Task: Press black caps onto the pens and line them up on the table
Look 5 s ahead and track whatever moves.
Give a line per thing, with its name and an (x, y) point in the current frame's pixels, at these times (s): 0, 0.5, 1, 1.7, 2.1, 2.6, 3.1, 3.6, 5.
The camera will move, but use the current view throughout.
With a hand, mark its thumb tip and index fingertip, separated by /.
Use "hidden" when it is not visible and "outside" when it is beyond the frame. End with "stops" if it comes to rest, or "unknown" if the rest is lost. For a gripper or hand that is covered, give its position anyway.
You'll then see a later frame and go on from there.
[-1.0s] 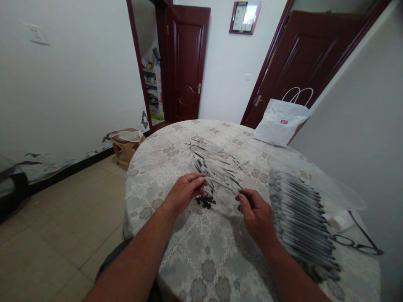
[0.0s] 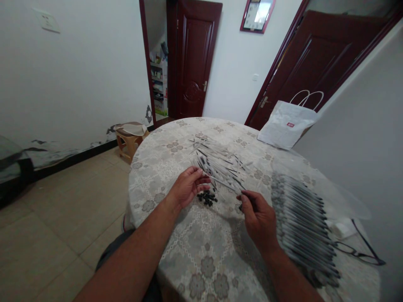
clear pen with black tip: (222, 184) (222, 184) (221, 185) (221, 187) (272, 181) (296, 185) hidden hidden hidden
left hand: (205, 171)/(202, 173) (208, 173)/(204, 173) (209, 173)/(207, 173) (215, 178)/(212, 176) (212, 176)/(209, 176) (210, 175)/(206, 175) (206, 172)/(204, 174) (202, 170)/(201, 172) (188, 163)/(188, 168)
right hand: (243, 198)/(242, 194) (239, 199)/(239, 194) (236, 201)/(231, 195) (230, 199)/(228, 198) (285, 194)/(281, 191) (310, 194)/(306, 191) (264, 185)/(261, 183) (241, 181)/(241, 182) (239, 185)/(237, 186)

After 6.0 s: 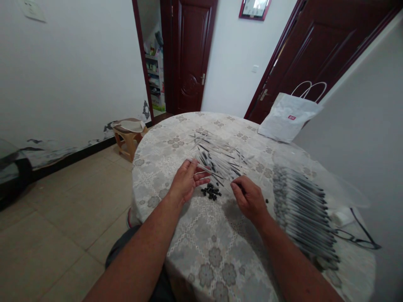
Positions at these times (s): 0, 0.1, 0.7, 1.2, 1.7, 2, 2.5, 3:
clear pen barrel: (205, 170) (208, 172) (200, 164) (200, 167) (206, 172) (207, 172) (210, 175) (211, 175)
left hand: (199, 159)/(199, 165) (207, 165)/(207, 169) (193, 162)/(196, 163) (202, 166)/(201, 166) (212, 172)/(208, 171) (214, 172)/(209, 171) (214, 174)/(211, 173) (218, 175)/(213, 175)
right hand: (234, 185)/(233, 189) (231, 185)/(231, 190) (227, 190)/(225, 188) (223, 191)/(222, 191) (228, 182)/(227, 180) (226, 182)/(226, 181) (226, 184)/(226, 181) (232, 181)/(227, 191)

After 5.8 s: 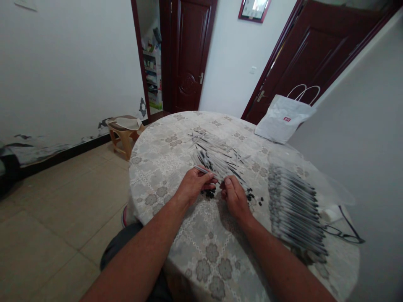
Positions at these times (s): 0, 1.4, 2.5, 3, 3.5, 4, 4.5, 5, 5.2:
clear pen barrel: (209, 173) (248, 171) (259, 169) (258, 168) (235, 173) (226, 180) (228, 181) (228, 182) (238, 191)
left hand: (215, 174)/(211, 174) (208, 184)/(212, 182) (238, 183)/(239, 184) (235, 187)/(234, 188) (216, 164)/(212, 162) (214, 167)/(211, 167) (219, 171)/(214, 171) (223, 173)/(216, 170) (229, 182)/(223, 180)
right hand: (226, 181)/(223, 188) (261, 183)/(258, 183) (272, 183)/(268, 181) (271, 183)/(267, 181) (253, 192)/(247, 186) (243, 195)/(238, 189) (242, 197)/(235, 190) (241, 197)/(235, 196) (250, 202)/(247, 200)

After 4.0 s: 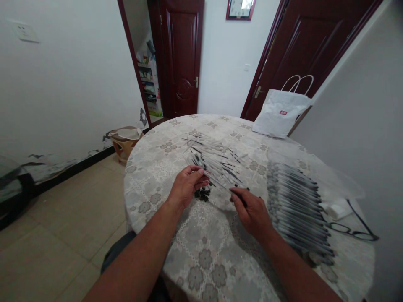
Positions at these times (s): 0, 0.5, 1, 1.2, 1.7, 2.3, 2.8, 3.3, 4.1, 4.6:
clear pen barrel: (217, 182) (219, 184) (219, 185) (228, 193) (295, 175) hidden hidden hidden hidden hidden
left hand: (204, 170)/(201, 171) (207, 174)/(205, 174) (212, 175)/(207, 173) (218, 185)/(213, 183) (213, 177)/(209, 178) (203, 173)/(201, 172) (193, 171)/(192, 171) (195, 173)/(194, 174) (200, 183)/(202, 183) (199, 182)/(201, 182)
right hand: (235, 197)/(230, 191) (233, 200)/(227, 192) (232, 199)/(227, 199) (242, 203)/(239, 202) (306, 182)/(303, 182) (271, 188)/(267, 186) (230, 184)/(227, 182) (215, 186)/(214, 185) (236, 184)/(233, 182) (223, 192)/(226, 193)

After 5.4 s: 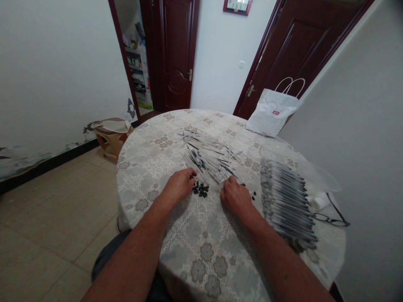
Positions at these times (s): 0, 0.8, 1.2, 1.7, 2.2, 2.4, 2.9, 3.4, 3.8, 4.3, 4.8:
clear pen barrel: hidden hidden hidden (196, 175) (185, 167) (185, 166) (186, 166) (191, 171) (204, 180) (205, 179) (187, 169)
thin black pen refill: hidden (209, 166) (211, 166) (214, 169) (211, 176) (212, 176) (212, 176) (209, 179) hidden hidden hidden
left hand: (195, 180)/(199, 177) (192, 178)/(194, 177) (191, 178)/(194, 177) (201, 178)/(203, 178) (182, 163)/(181, 165) (181, 162)/(180, 165) (182, 161)/(180, 165) (188, 163)/(187, 167) (203, 173)/(202, 177) (203, 174)/(203, 177) (187, 167)/(188, 169)
right hand: (225, 190)/(226, 189) (208, 181)/(208, 181) (206, 181)/(208, 180) (212, 190)/(209, 187) (229, 187)/(226, 187) (230, 187)/(228, 186) (231, 187)/(228, 186) (223, 187)/(221, 187) (215, 189)/(214, 185) (219, 188)/(218, 184) (238, 183)/(234, 182)

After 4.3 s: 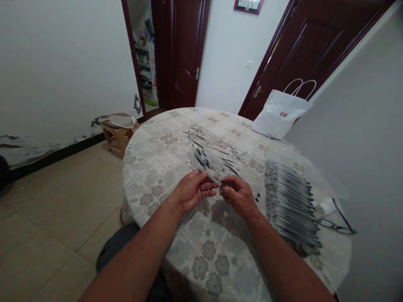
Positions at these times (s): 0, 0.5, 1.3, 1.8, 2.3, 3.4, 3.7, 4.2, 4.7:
clear pen barrel: (210, 177) (192, 166) (202, 173) (203, 173) (205, 173) stops
small black pen cap: hidden (238, 180) (219, 178) (218, 179) (220, 181) (220, 180) hidden hidden hidden
left hand: (208, 172)/(208, 175) (193, 164)/(193, 167) (206, 169)/(201, 171) (210, 173)/(203, 171) (212, 174)/(204, 172) (212, 174)/(204, 172) (213, 175)/(205, 173) (213, 175)/(205, 174) (215, 176)/(208, 176)
right hand: (223, 187)/(222, 183) (242, 183)/(238, 182) (220, 182)/(220, 179) (219, 182)/(219, 179) (223, 180)/(219, 187) (223, 182)/(220, 186) (223, 182)/(221, 192) (223, 182)/(221, 191) (221, 185)/(218, 183)

